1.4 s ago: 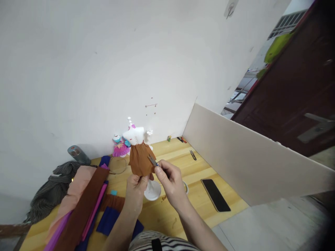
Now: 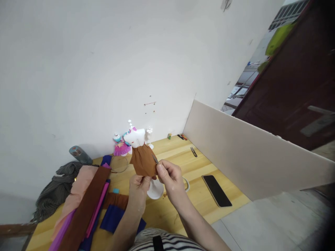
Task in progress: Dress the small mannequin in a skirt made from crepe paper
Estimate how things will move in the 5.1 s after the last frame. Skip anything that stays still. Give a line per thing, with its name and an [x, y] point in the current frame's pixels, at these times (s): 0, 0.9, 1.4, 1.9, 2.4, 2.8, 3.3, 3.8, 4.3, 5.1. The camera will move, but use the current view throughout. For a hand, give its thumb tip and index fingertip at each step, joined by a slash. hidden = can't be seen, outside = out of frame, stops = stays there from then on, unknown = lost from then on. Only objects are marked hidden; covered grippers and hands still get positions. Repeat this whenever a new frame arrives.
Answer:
small white mannequin with brown crepe skirt: [143, 158] [147, 157] [147, 158] [147, 158] [149, 159] [151, 160] [152, 160] [152, 161] stops
blue-handled thread snips: [157, 162] [162, 163] [161, 163] [162, 163] [163, 163] [164, 163] [165, 163] [165, 163] [167, 163] [172, 167]
left hand: [153, 172]/[148, 188] [156, 170]/[152, 184] stops
right hand: [157, 163]/[160, 179] [164, 165]/[164, 179] [162, 165]/[166, 180] [162, 166]/[165, 179] [163, 165]/[167, 178] [164, 165]/[169, 179] [166, 164]/[170, 179] [166, 163]/[170, 178] [170, 164]/[172, 180] [173, 163]/[178, 179]

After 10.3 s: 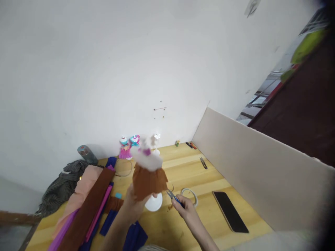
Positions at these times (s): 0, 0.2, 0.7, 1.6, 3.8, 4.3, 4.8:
small white mannequin with brown crepe skirt: [149, 178] [157, 164] [165, 173] [144, 170] [135, 181] [135, 187] [135, 183]
blue-handled thread snips: [175, 198] [178, 198] [191, 198] [182, 202] [154, 212] stops
white tape roll: [189, 197] [189, 197] [189, 197] [189, 197] [189, 197] [187, 196] [179, 185]
left hand: [153, 188]/[153, 195] [157, 185]/[156, 200] [164, 193]/[162, 207] [149, 188]/[154, 184] [136, 184]/[135, 182] [136, 190]/[136, 189] [136, 221]/[136, 222]
right hand: [171, 199]/[180, 209] [172, 198]/[179, 208] [185, 201]/[190, 211] [171, 201]/[183, 215] [164, 215]/[160, 205] [190, 211]/[186, 202] [183, 197]/[184, 198]

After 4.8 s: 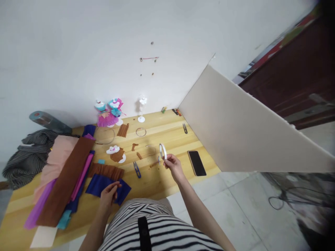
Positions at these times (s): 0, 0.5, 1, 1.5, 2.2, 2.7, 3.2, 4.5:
white tape roll: [163, 152] [150, 172] [159, 170] [171, 167] [155, 175] [149, 179] [148, 174] [129, 186]
left hand: [120, 183]/[120, 182] [128, 171]/[132, 160] [130, 159]/[133, 152] [153, 178]/[153, 186] [137, 170]/[143, 161] [136, 175]/[146, 164] [134, 169]/[141, 169] [127, 188]/[124, 191]
right hand: [165, 159]/[165, 159] [166, 176]/[164, 172] [167, 178]/[167, 169] [172, 175]/[173, 167] [154, 184]/[150, 188] [152, 182]/[149, 185] [156, 181]/[153, 182] [137, 169]/[137, 168]

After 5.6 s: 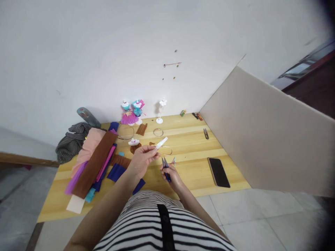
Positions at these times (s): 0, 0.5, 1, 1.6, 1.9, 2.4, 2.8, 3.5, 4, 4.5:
blue-handled thread snips: [166, 170] [163, 166] [147, 173] stops
white tape roll: [161, 144] [159, 144] [156, 149] [166, 164] [165, 164] [165, 165] [164, 164] [161, 162] [164, 162] [166, 159]
left hand: [159, 150]/[156, 150] [158, 151]/[154, 151] [156, 157]/[153, 158] [161, 166]/[161, 168] [157, 167]/[159, 168] [159, 168]/[157, 168] [161, 171]/[160, 170] [159, 162]/[160, 166] [166, 174]/[164, 180] [160, 173]/[163, 166]
right hand: [162, 168]/[161, 169] [157, 164]/[156, 166] [155, 163]/[153, 160] [169, 164]/[164, 166] [171, 169]/[165, 170] [172, 174]/[165, 171] [173, 176]/[168, 175] [172, 176]/[165, 175] [171, 173]/[162, 167] [168, 159]/[166, 160]

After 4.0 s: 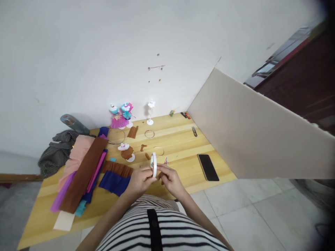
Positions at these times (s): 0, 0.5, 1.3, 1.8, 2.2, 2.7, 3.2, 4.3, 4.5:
small white mannequin with brown crepe skirt: [127, 152] [127, 152] [127, 152] [127, 152] [127, 152] [127, 152] [127, 152] [129, 153] [124, 143]
white tape roll: [154, 165] [156, 162] [170, 146] stops
thin strip of tape: hidden hidden hidden hidden [137, 180] [143, 172] [143, 173] [153, 172] hidden
left hand: [157, 177]/[155, 183] [152, 176]/[154, 169] [144, 160]/[144, 162] unknown
right hand: [162, 175]/[152, 170] [159, 161]/[157, 163] [151, 160]/[151, 162] [136, 176]/[132, 179] [138, 176]/[141, 181] [144, 171]/[147, 175] [145, 171]/[147, 176] [153, 174]/[157, 177] [152, 171]/[156, 175]

